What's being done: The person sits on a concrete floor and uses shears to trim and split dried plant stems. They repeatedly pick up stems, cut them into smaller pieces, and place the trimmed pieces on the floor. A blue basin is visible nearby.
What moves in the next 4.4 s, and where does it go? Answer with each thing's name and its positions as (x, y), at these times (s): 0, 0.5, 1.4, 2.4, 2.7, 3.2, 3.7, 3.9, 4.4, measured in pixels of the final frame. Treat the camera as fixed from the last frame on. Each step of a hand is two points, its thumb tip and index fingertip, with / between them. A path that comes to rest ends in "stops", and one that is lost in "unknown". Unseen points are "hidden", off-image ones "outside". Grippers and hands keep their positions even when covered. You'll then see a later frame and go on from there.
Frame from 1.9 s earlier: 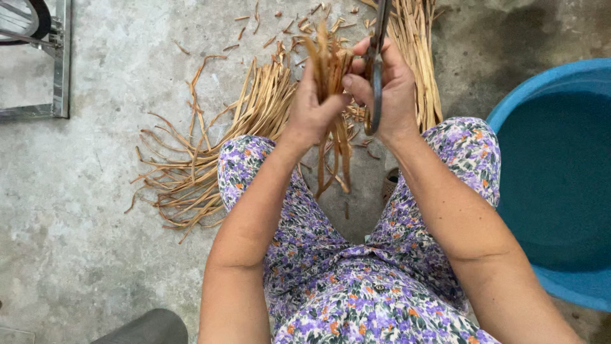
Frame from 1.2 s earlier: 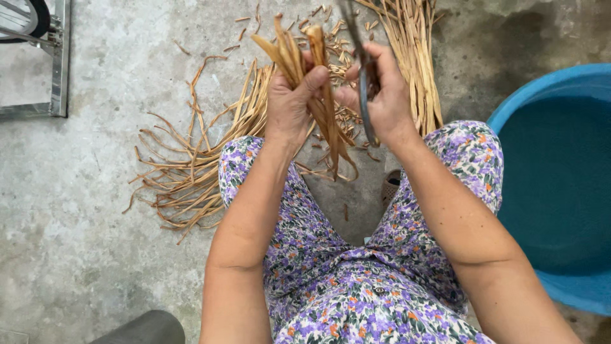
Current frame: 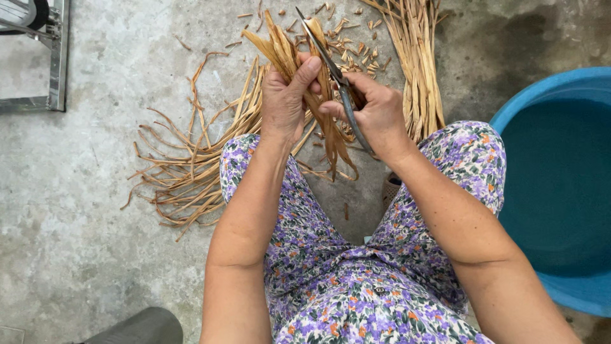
metal shears: (341, 82) (341, 91) (327, 100) (318, 177) (374, 120) (356, 95) (372, 75) (369, 73) (371, 67)
bunch of dried stems: (312, 96) (300, 92) (330, 113) (280, 110) (247, 81) (261, 83) (272, 78) (269, 79) (280, 97)
left hand: (313, 64)/(313, 60) (281, 52)/(277, 39) (307, 75)/(317, 82) outside (239, 18)/(260, 8) (267, 54)/(281, 38) (287, 72)/(301, 62) (282, 73)/(295, 63) (289, 105)/(303, 99)
right hand: (320, 110)/(335, 81) (330, 96)/(329, 107) (321, 125)/(324, 97) (328, 194)/(318, 170) (352, 128)/(353, 101) (344, 123)/(345, 96) (352, 99)/(363, 63) (350, 97)/(357, 82) (358, 97)/(359, 72)

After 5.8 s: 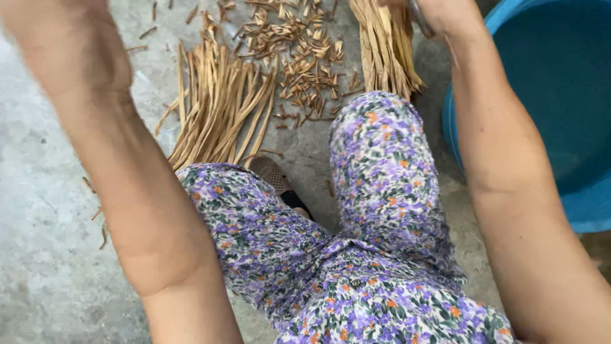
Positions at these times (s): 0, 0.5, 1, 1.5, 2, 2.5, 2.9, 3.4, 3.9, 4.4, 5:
metal shears: hidden (396, 35) (416, 34) (446, 36) (459, 34) (426, 2) outside outside (300, 17) (270, 58) outside
bunch of dried stems: hidden hidden hidden hidden (265, 111) (187, 114) (223, 52) (286, 61) (273, 59) (246, 72) (272, 92)
left hand: outside outside (155, 52)/(155, 49) (276, 125)/(253, 99) (269, 115)/(265, 109) (198, 103)/(204, 98) (230, 71)/(243, 61) (297, 62)/(302, 36) (282, 28)/(294, 3) (242, 30)/(250, 6) (287, 64)/(293, 46)

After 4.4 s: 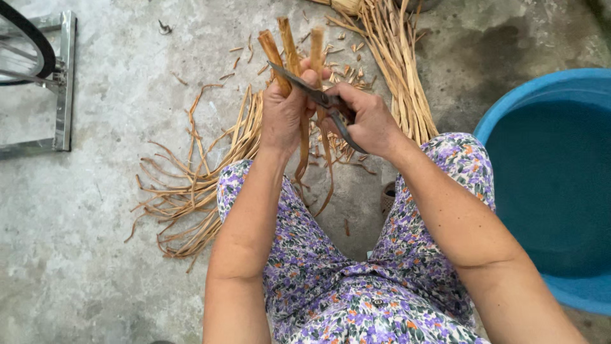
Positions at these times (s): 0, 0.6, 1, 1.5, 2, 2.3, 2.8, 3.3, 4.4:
metal shears: (323, 99) (394, 60) (387, 61) (345, 81) (333, 90) (344, 97) (359, 71) (378, 60) (404, 44)
bunch of dried stems: (303, 105) (321, 120) (314, 113) (300, 112) (303, 113) (304, 113) (305, 103) (327, 115) (325, 130)
left hand: (308, 75)/(317, 63) (336, 102)/(342, 92) (324, 95)/(327, 87) (302, 83)/(309, 75) (307, 87)/(311, 80) (307, 86)/(310, 78) (323, 93)/(330, 85) (340, 107)/(346, 91) (334, 110)/(345, 112)
right hand: (325, 125)/(327, 103) (354, 87)/(369, 53) (346, 88)/(364, 49) (327, 120)/(346, 67) (314, 127)/(333, 85) (321, 114)/(334, 96) (332, 89)/(344, 69) (339, 83)/(357, 58) (364, 79)/(374, 44)

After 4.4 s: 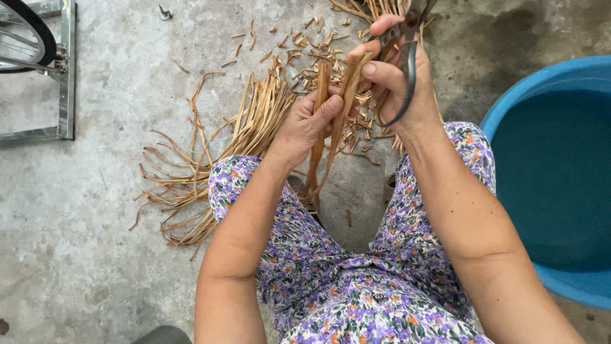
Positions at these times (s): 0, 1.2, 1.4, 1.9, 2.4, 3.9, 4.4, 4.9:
metal shears: (411, 29) (359, 66) (335, 83) (325, 88) (326, 89) (367, 55) (330, 85) (326, 86)
bunch of dried stems: (327, 119) (307, 118) (306, 117) (304, 118) (304, 117) (320, 120) (305, 117) (305, 115)
left hand: (337, 99)/(349, 102) (306, 76)/(307, 68) (298, 72)/(298, 62) (295, 70)/(295, 65) (295, 69)/(298, 67) (328, 90)/(331, 84) (304, 76)/(301, 72) (302, 76)/(299, 75)
right hand: (369, 67)/(380, 30) (325, 99)/(343, 55) (315, 122)/(329, 76) (307, 128)/(322, 79) (309, 118)/(319, 87) (334, 77)/(347, 50) (311, 118)/(325, 77) (310, 114)/(323, 87)

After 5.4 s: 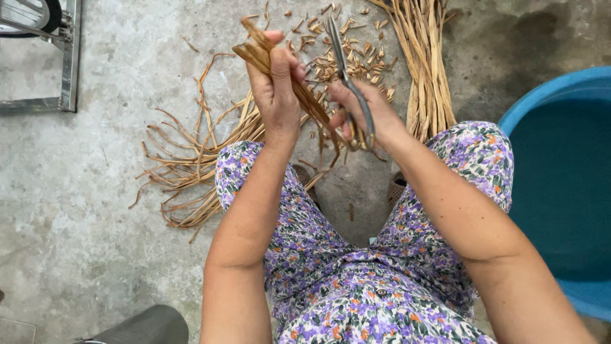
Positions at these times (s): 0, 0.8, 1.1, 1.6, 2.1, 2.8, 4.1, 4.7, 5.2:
metal shears: (347, 84) (332, 100) (316, 150) (323, 180) (387, 63) (409, 54) (362, 89) (352, 71) (325, 119)
bunch of dried stems: (300, 94) (318, 103) (290, 103) (275, 112) (260, 74) (274, 75) (277, 76) (280, 87) (229, 106)
left hand: (280, 56)/(281, 40) (295, 54)/(314, 65) (258, 9)/(275, 2) outside (278, 42)/(288, 24) (290, 72)/(297, 56) (294, 62)/(307, 70) (272, 27)/(293, 42) (66, 65)/(83, 86)
right hand: (336, 84)/(334, 100) (319, 122)/(324, 100) (319, 157)/(308, 142) (330, 199)/(318, 179) (367, 90)/(376, 65) (381, 74)/(394, 45) (347, 112)/(352, 97) (318, 112)/(327, 77) (337, 140)/(334, 128)

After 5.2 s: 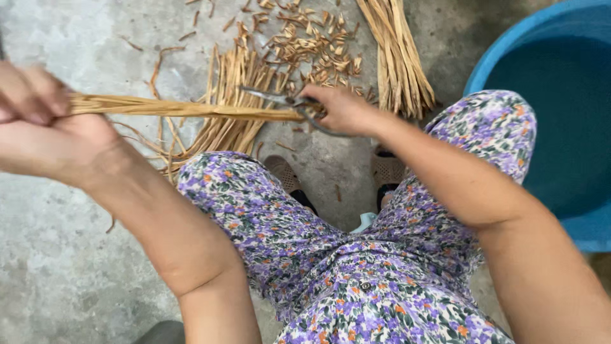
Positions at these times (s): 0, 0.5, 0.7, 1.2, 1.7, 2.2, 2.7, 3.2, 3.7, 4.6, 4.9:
metal shears: (294, 103) (386, 36) (420, 11) (427, 58) (456, 51) (454, 37) (411, 13) outside outside outside outside
bunch of dried stems: (186, 108) (427, 32) (419, 39) (416, 59) hidden hidden hidden hidden hidden hidden hidden
bunch of dried stems: hidden hidden hidden hidden hidden (251, 132) (234, 111) (243, 18) (318, 64) (309, 87) (310, 93)
left hand: outside/(7, 115) outside outside (164, 30)/(167, 35) (266, 145)/(250, 129) (254, 140)/(252, 136) (237, 121)/(232, 118) (242, 60)/(238, 61) (330, 55)/outside (324, 41)/(334, 35) (307, 33)/(318, 35)
right hand: (311, 123)/(305, 111) (390, 19)/(400, 4) (397, 19)/(410, 12) (411, 60)/(423, 59) (442, 64)/(452, 56) (448, 56)/(454, 47) (407, 40)/(410, 20) outside (315, 30)/outside (332, 25)/outside (333, 22)/outside

